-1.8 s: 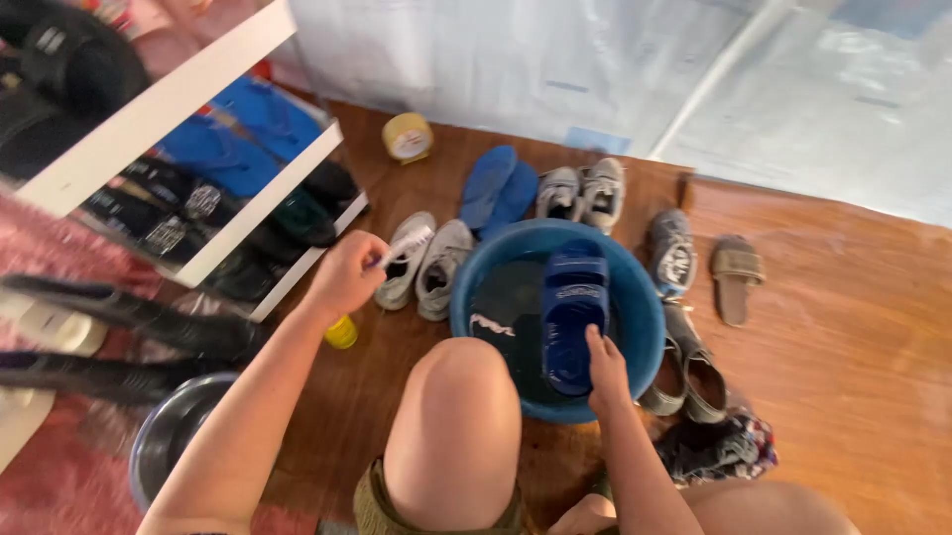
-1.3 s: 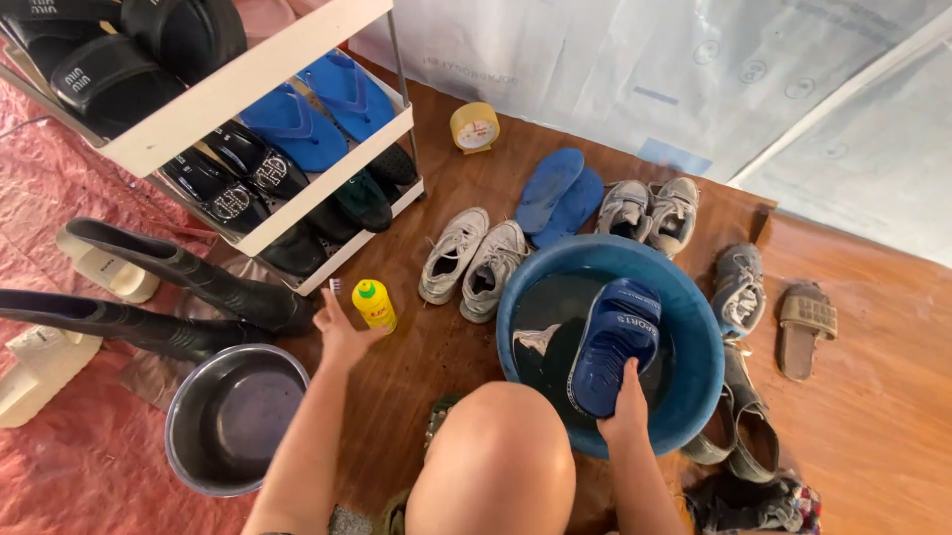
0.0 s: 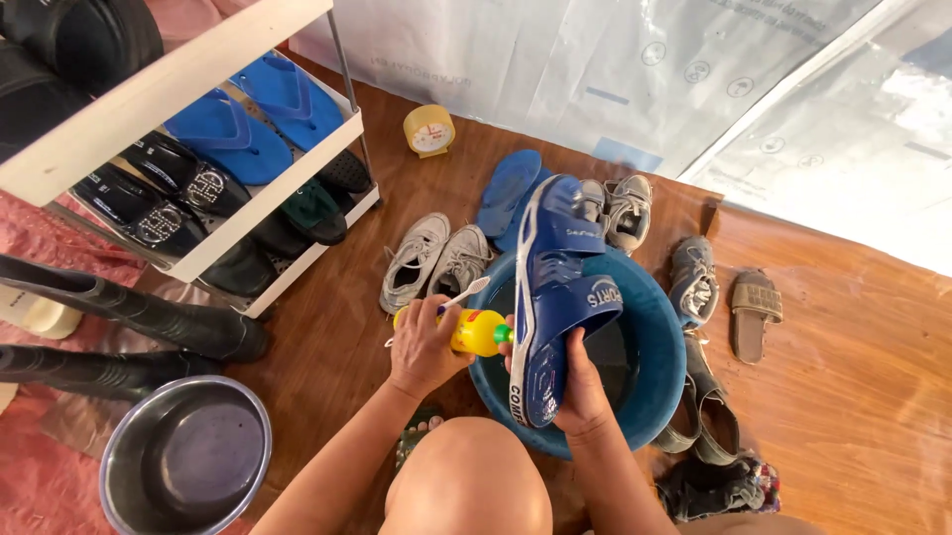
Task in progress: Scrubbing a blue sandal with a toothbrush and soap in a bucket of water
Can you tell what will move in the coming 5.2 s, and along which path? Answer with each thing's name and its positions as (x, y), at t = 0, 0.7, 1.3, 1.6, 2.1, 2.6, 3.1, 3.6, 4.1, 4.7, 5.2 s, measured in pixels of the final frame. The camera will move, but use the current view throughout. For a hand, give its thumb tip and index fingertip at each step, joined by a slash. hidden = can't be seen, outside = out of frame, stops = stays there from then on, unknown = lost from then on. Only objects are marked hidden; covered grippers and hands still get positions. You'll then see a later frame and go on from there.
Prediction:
navy blue slide sandal: (562, 297) (566, 306) (574, 305) (548, 333) (537, 339) (543, 336) (548, 333) (543, 334) (537, 338) (538, 338) (545, 335)
white and purple toothbrush: (439, 309) (444, 317) (398, 292) (398, 257) (451, 230) (484, 224) (475, 268) (370, 344) (314, 378) (291, 361) (297, 360)
yellow dish soap bottle: (460, 328) (462, 332) (417, 301) (415, 260) (464, 225) (496, 220) (501, 287) (397, 338) (331, 364) (337, 369) (337, 369)
left hand: (467, 353)/(459, 310) (474, 358)/(468, 314) (428, 323)/(419, 280) (424, 280)/(435, 250) (474, 226)/(492, 226) (503, 223)/(527, 225) (491, 313)/(518, 259) (412, 359)/(383, 324) (356, 374)/(313, 356) (315, 331)/(300, 332) (324, 336)/(304, 337)
right hand: (586, 302)/(526, 323) (597, 321)/(541, 338) (593, 323)/(581, 325) (558, 341)/(572, 353) (555, 349)/(558, 357) (566, 347)/(558, 352) (576, 341)/(565, 348) (567, 344)/(553, 349) (560, 349)/(550, 354) (562, 350)/(552, 354) (567, 345)/(560, 352)

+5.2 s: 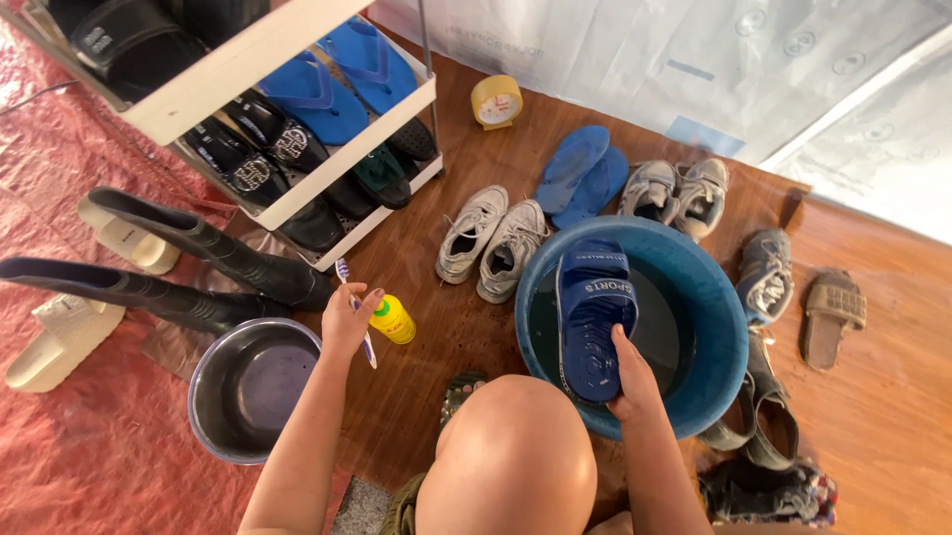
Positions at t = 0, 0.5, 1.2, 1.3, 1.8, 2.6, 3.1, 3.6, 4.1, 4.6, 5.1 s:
navy blue slide sandal: (597, 315) (601, 313) (667, 320) (674, 324) (683, 313) (634, 263) (643, 287) (647, 298) (644, 285) (642, 297) (637, 292)
white and purple toothbrush: (357, 312) (349, 301) hidden hidden hidden (689, 370) (679, 338) (690, 319) (676, 331) (685, 326) (642, 331)
left hand: (383, 292)/(364, 292) (374, 284)/(352, 283) (637, 265)/(644, 278) (638, 268)/(679, 288) (620, 262)/(689, 296) (583, 223)/(657, 234) (591, 251)/(661, 259) (597, 249)/(661, 277) (594, 238)/(656, 263) (593, 249)/(651, 273) (591, 250)/(650, 272)
right hand: (619, 326)/(610, 335) (622, 325)/(606, 328) (698, 352)/(667, 345) (703, 355)/(670, 349) (688, 342)/(690, 339) (706, 431)/(722, 389) (689, 375)/(681, 331) (695, 356)/(687, 329) (687, 367)/(675, 342) (685, 356)/(683, 335) (656, 368)/(648, 345)

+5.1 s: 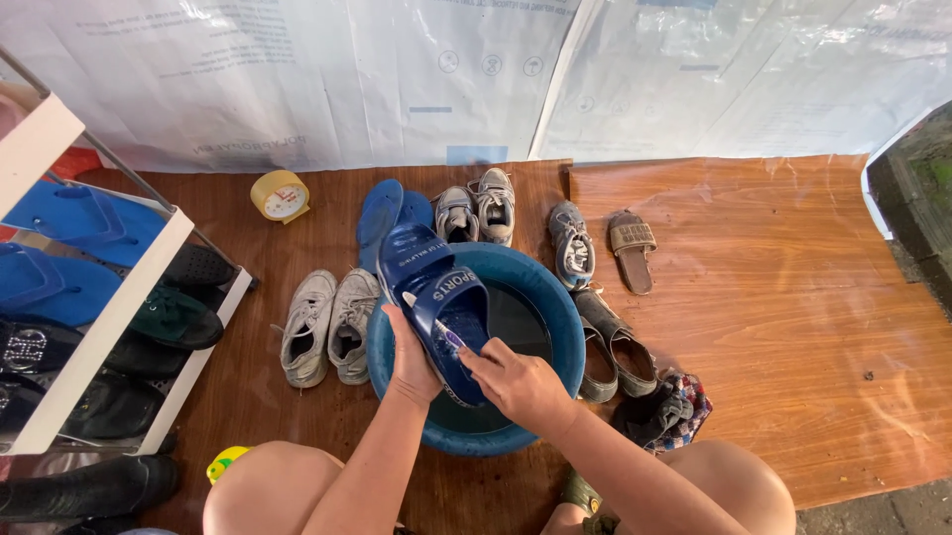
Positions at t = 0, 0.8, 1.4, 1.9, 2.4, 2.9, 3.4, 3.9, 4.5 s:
navy blue slide sandal: (436, 309) (355, 280) (358, 285) (389, 291) (371, 279) (358, 283) (380, 282) (365, 283) (346, 277)
white and purple toothbrush: (452, 340) (449, 370) (438, 372) (451, 346) (472, 339) (469, 358) (478, 341) (457, 378) (485, 366)
left hand: (373, 295)/(441, 285) (328, 306)/(367, 271) (306, 312)/(339, 270) (332, 307)/(366, 266) (314, 302)/(347, 263) (301, 310)/(332, 270) (311, 288)/(382, 252) (297, 305)/(356, 265) (289, 310)/(317, 263)
right hand: (478, 366)/(464, 349) (484, 411)/(463, 383) (474, 415)/(453, 388) (485, 385)/(464, 358) (504, 380)/(482, 342) (509, 397)/(479, 361) (513, 374)/(480, 339) (497, 408)/(458, 376) (530, 400)/(489, 367)

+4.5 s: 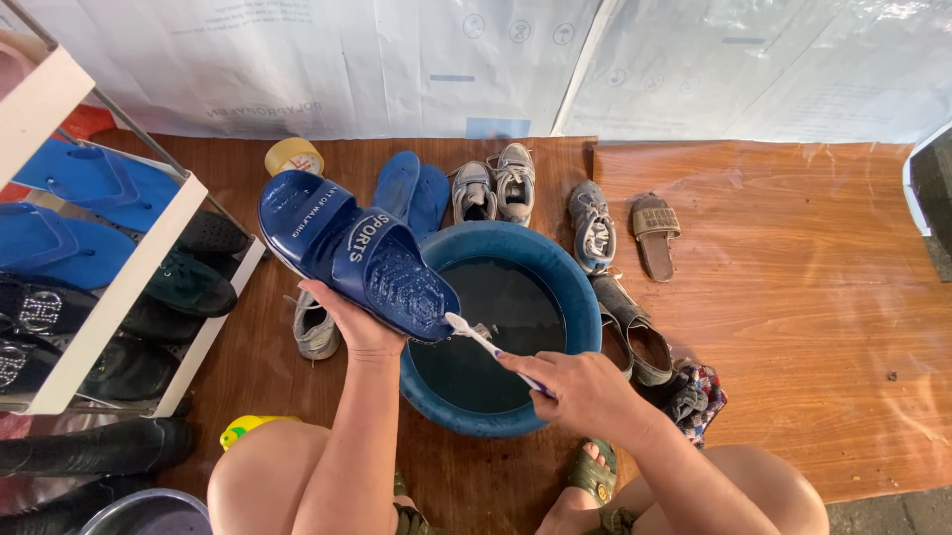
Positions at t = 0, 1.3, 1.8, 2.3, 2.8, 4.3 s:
navy blue slide sandal: (359, 256) (477, 295) (483, 304) (489, 313) (483, 309) (450, 295)
white and purple toothbrush: (498, 354) (490, 303) (502, 285) (495, 303) (487, 322) (507, 334)
left hand: (300, 288)/(329, 240) (396, 292)/(488, 296) (416, 287)/(498, 297) (424, 295)/(497, 302) (411, 289)/(491, 306) (393, 283)/(448, 270)
right hand: (543, 390)/(503, 355) (500, 336)/(490, 309) (513, 328)/(513, 309) (520, 337)/(512, 311) (510, 355)/(485, 319) (536, 373)/(510, 336)

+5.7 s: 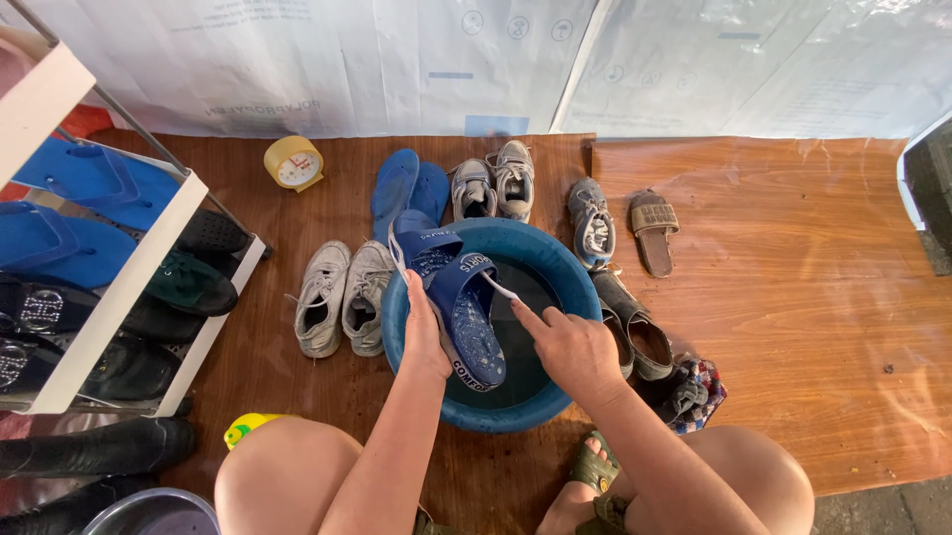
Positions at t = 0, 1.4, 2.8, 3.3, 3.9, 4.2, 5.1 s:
navy blue slide sandal: (451, 300) (441, 280) (461, 291) (487, 299) (477, 293) (467, 286) (450, 290)
white and purple toothbrush: (519, 303) (493, 360) (506, 308) (501, 332) (527, 300) (483, 318) (526, 313)
left hand: (406, 262)/(433, 281) (376, 277)/(435, 257) (398, 292)/(467, 271) (422, 283)/(502, 301) (410, 283)/(483, 277) (406, 275)/(475, 270) (389, 276)/(444, 265)
right hand: (546, 328)/(519, 304) (509, 385)/(482, 343) (525, 327)/(502, 311) (507, 339)/(497, 314) (540, 313)/(517, 288) (509, 350)/(491, 320) (557, 339)/(539, 309)

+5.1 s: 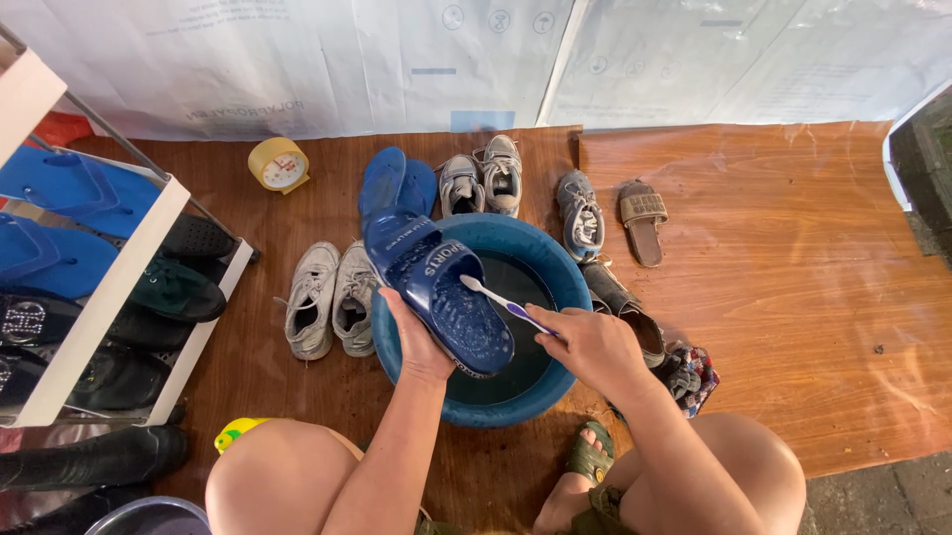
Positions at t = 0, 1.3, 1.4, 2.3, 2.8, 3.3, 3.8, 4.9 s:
navy blue slide sandal: (437, 288) (384, 276) (384, 276) (428, 285) (437, 291) (429, 289) (437, 294) (449, 325)
white and purple toothbrush: (515, 309) (468, 347) (464, 349) (514, 319) (506, 291) (491, 318) (508, 304) (531, 326)
left hand: (374, 277)/(432, 264) (326, 283)/(384, 247) (325, 285)/(383, 247) (358, 267)/(429, 249) (380, 269)/(434, 270) (372, 270)/(418, 267) (393, 265)/(433, 279) (399, 286)/(441, 298)
right hand: (546, 335)/(528, 305) (505, 375)/(483, 343) (500, 376)/(478, 344) (553, 339)/(533, 310) (536, 320)/(527, 294) (508, 351)/(502, 326) (523, 324)/(531, 326) (547, 354)/(551, 332)

